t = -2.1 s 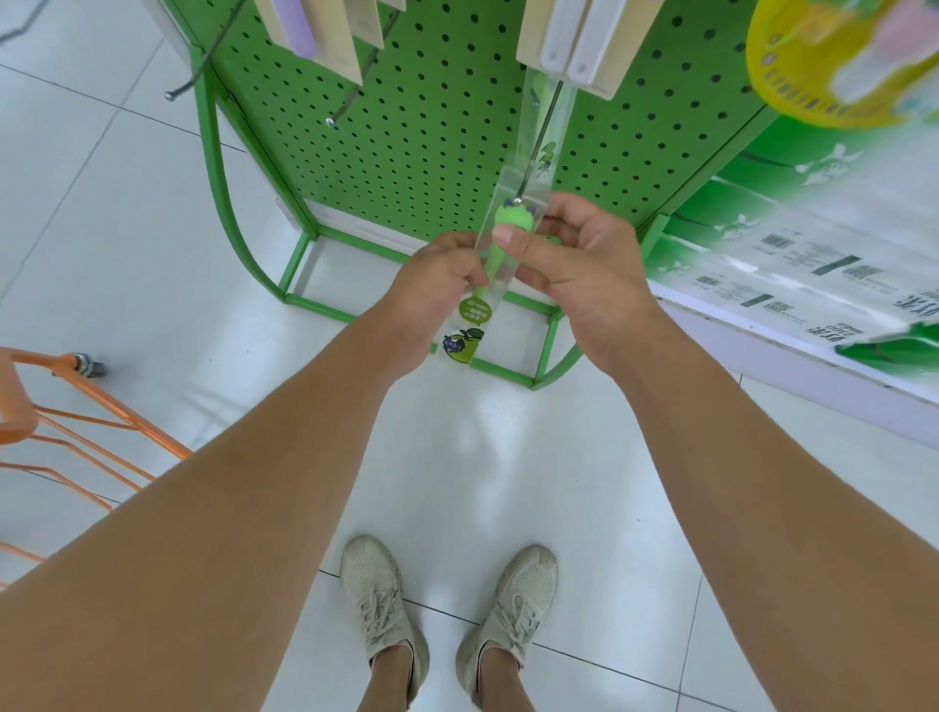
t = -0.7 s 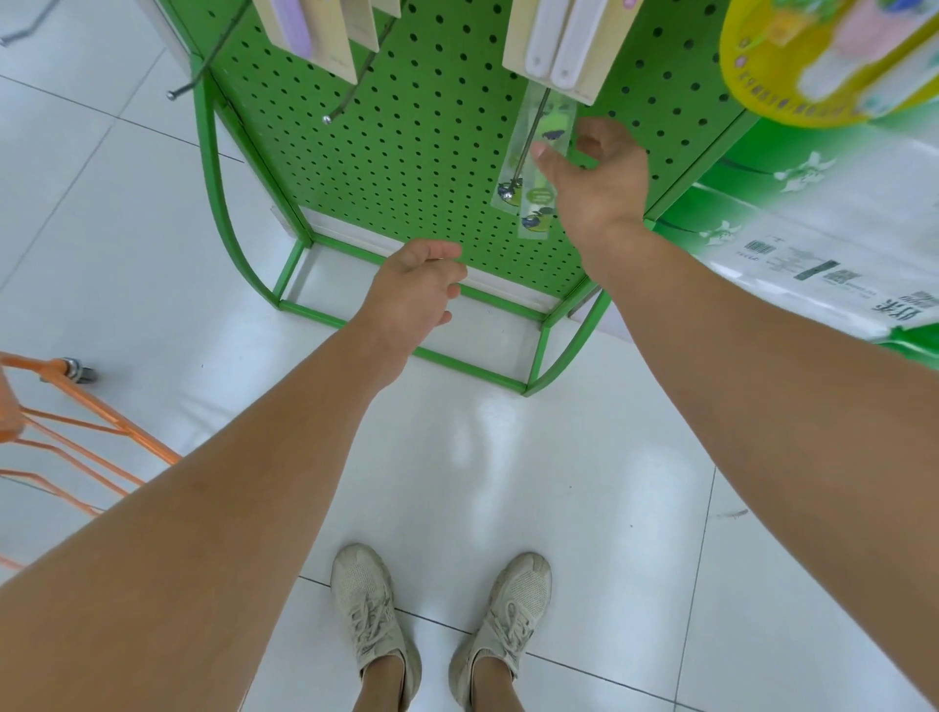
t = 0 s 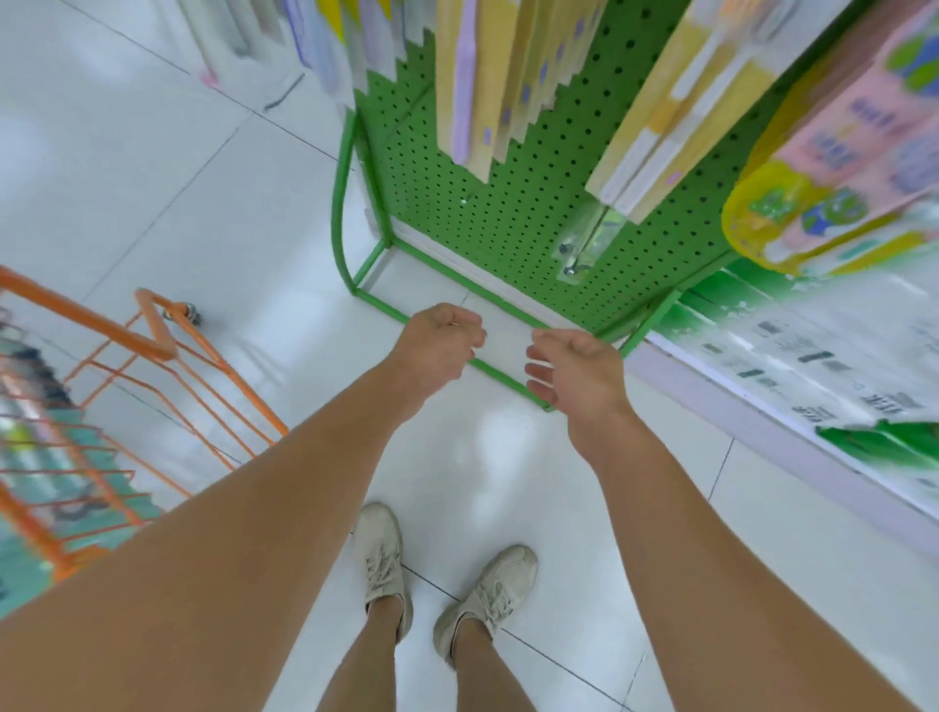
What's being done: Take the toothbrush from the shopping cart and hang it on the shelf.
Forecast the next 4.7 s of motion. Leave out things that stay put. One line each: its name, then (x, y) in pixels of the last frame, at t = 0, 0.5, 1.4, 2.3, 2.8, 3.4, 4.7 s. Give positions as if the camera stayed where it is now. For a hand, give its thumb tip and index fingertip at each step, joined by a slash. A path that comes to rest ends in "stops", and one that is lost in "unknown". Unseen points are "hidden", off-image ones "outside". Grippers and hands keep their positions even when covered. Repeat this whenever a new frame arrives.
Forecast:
green toothbrush in clear pack: hidden outside outside hidden (74, 381) (498, 456) (573, 261)
green toothbrush in clear pack: hidden hidden outside hidden (53, 547) (441, 464) (499, 338)
left hand: (479, 335)/(485, 326) outside outside unknown
right hand: (535, 337)/(534, 338) outside outside unknown

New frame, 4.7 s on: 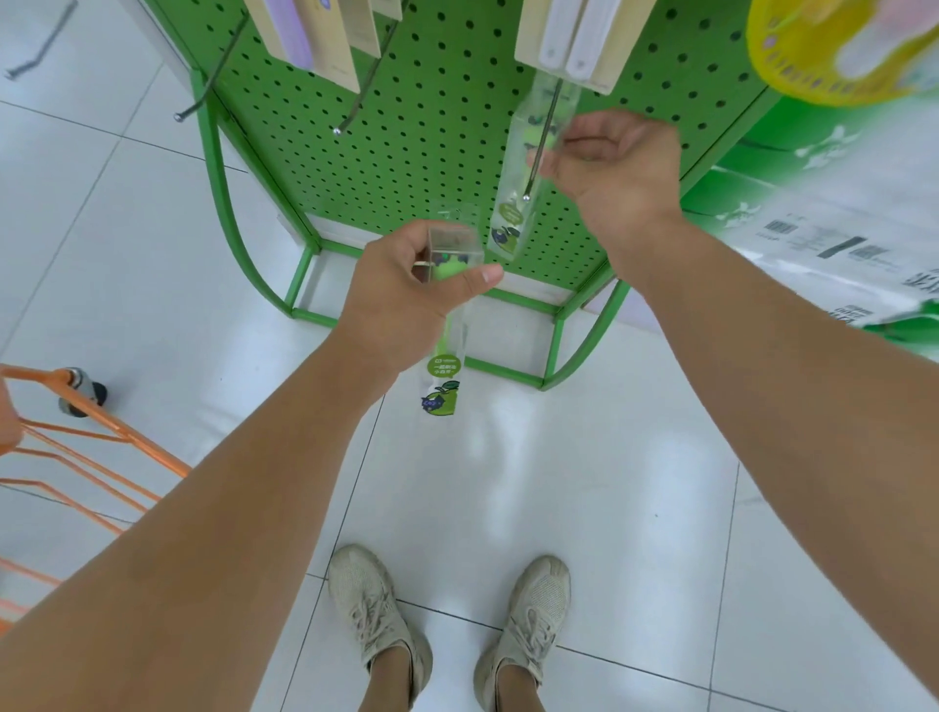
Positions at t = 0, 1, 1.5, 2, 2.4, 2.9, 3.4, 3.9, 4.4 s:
green toothbrush in clear pack: (519, 191) (527, 167) hidden hidden hidden hidden hidden hidden hidden
green toothbrush in clear pack: (448, 326) (493, 309) (518, 233) (522, 202) stops
left hand: (499, 264)/(478, 234) (514, 292)/(501, 228) (465, 234)/(467, 194) (249, 350)/(255, 335) unknown
right hand: (528, 155)/(558, 135) (502, 253)/(514, 225) (513, 181)/(547, 167) (444, 382)/(465, 387) unknown

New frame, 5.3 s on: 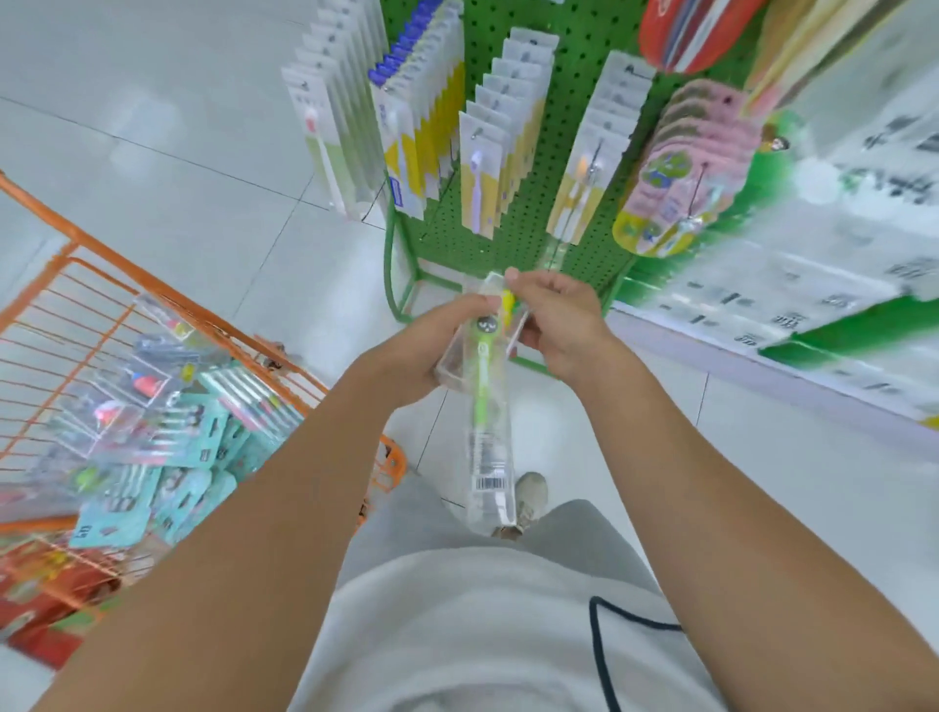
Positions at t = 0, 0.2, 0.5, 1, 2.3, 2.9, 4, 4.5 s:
green toothbrush in clear pack: (489, 418) (497, 402) (470, 372) (517, 341) (533, 326) (532, 335) (540, 287) (538, 284)
yellow dinosaur toothbrush box: (484, 335) (472, 321) (462, 313) (500, 306) (508, 303) (512, 307) (502, 309) (478, 301)
left hand: (500, 306)/(514, 324) (493, 300)/(471, 319) (489, 330)/(452, 313) (525, 323)/(503, 301) (530, 312)/(512, 294) (533, 322)/(515, 299) (510, 301)/(507, 298) (474, 295)/(481, 282)
right hand: (503, 274)/(512, 287) (496, 265)/(523, 277) (458, 321)/(489, 320) (538, 310)/(529, 311) (543, 285)/(543, 283) (540, 299)/(541, 291) (544, 280)/(554, 287) (483, 288)/(483, 279)

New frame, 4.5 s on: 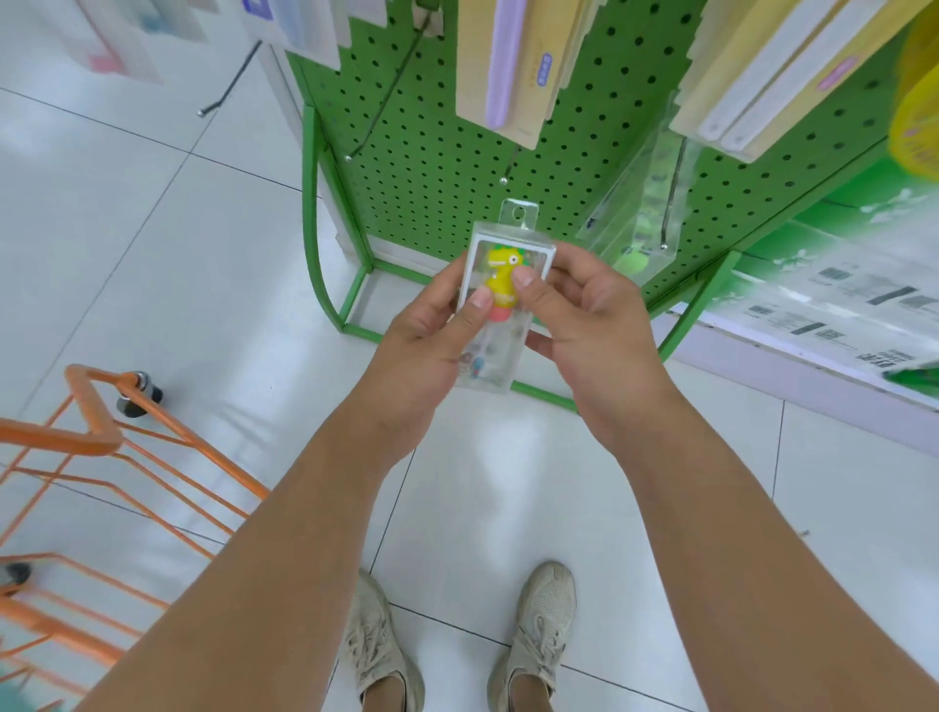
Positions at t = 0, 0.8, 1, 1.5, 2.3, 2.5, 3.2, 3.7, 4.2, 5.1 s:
yellow dinosaur toothbrush box: (499, 305) (498, 225) (507, 204) (515, 159) stops
yellow dinosaur toothbrush box: hidden hidden hidden hidden outside outside outside hidden hidden (452, 379)
pink dinosaur toothbrush box: hidden hidden hidden hidden outside outside outside hidden hidden (318, 358)
left hand: (493, 291)/(503, 259) (485, 213)/(484, 211) (491, 193)/(502, 200) (476, 249)/(477, 258) unknown
right hand: (515, 274)/(511, 252) (509, 198)/(504, 226) (514, 182)/(502, 214) (520, 248)/(503, 283) unknown

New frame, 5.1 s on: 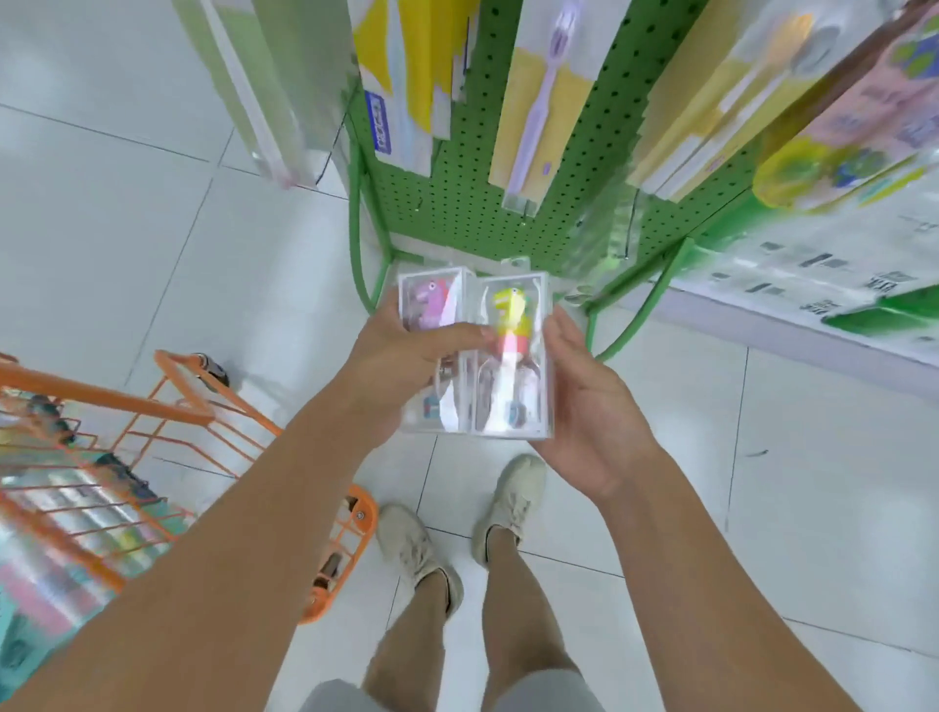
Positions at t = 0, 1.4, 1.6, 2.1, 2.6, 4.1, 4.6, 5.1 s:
yellow dinosaur toothbrush box: (512, 355) (518, 265) (518, 218) (522, 215) (522, 215) (522, 215) hidden hidden
pink dinosaur toothbrush box: (436, 349) (456, 316) (463, 306) (492, 314) (511, 287) (508, 274) (523, 203) (523, 207)
left hand: (508, 329)/(437, 288) (471, 288)/(464, 276) (478, 280)/(472, 268) (499, 293)/(491, 262) (503, 268)/(505, 248) (513, 248)/(517, 239) (482, 253)/(485, 250) (253, 291)/(261, 290)
right hand: (529, 325)/(500, 301) (519, 237)/(517, 247) (518, 207)/(519, 244) (508, 299)/(503, 287) (526, 276)/(521, 259) (528, 253)/(532, 240) (538, 195)/(550, 190) (317, 340)/(309, 343)

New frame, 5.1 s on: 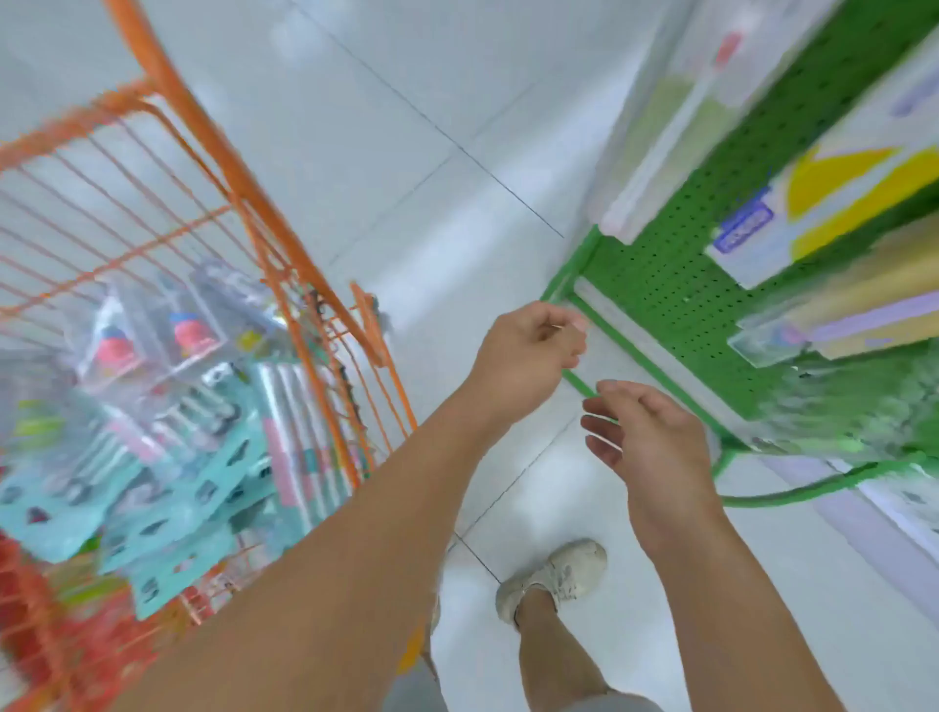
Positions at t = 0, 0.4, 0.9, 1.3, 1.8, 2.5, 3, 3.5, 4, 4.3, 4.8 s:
red dinosaur toothbrush box: hidden (96, 313) (162, 306) (153, 303) (113, 255) (661, 446) (829, 531) (748, 427) (751, 419) (774, 388) (790, 372)
red dinosaur toothbrush box: hidden (48, 341) (129, 326) (105, 327) (64, 263) (462, 434) (702, 509) (647, 423) (661, 421) (665, 406) (707, 433)
left hand: (584, 328)/(590, 331) (81, 371)/(37, 346) (177, 380)/(122, 359) (147, 383)/(88, 339) (2, 216)/(55, 222) (540, 307)/(489, 341) (748, 438)/(721, 452) (700, 379)/(660, 384) (699, 383)/(674, 384) (691, 358)/(694, 386) (732, 414)/(738, 408)
right hand: (604, 392)/(596, 390) (109, 355)/(131, 301) (149, 376)/(199, 292) (154, 346)/(200, 283) (121, 258)/(198, 194) (741, 374)/(647, 346) (841, 494)/(830, 479) (764, 405)/(771, 397) (764, 399)/(773, 394) (782, 365)/(771, 383) (752, 421)/(733, 417)

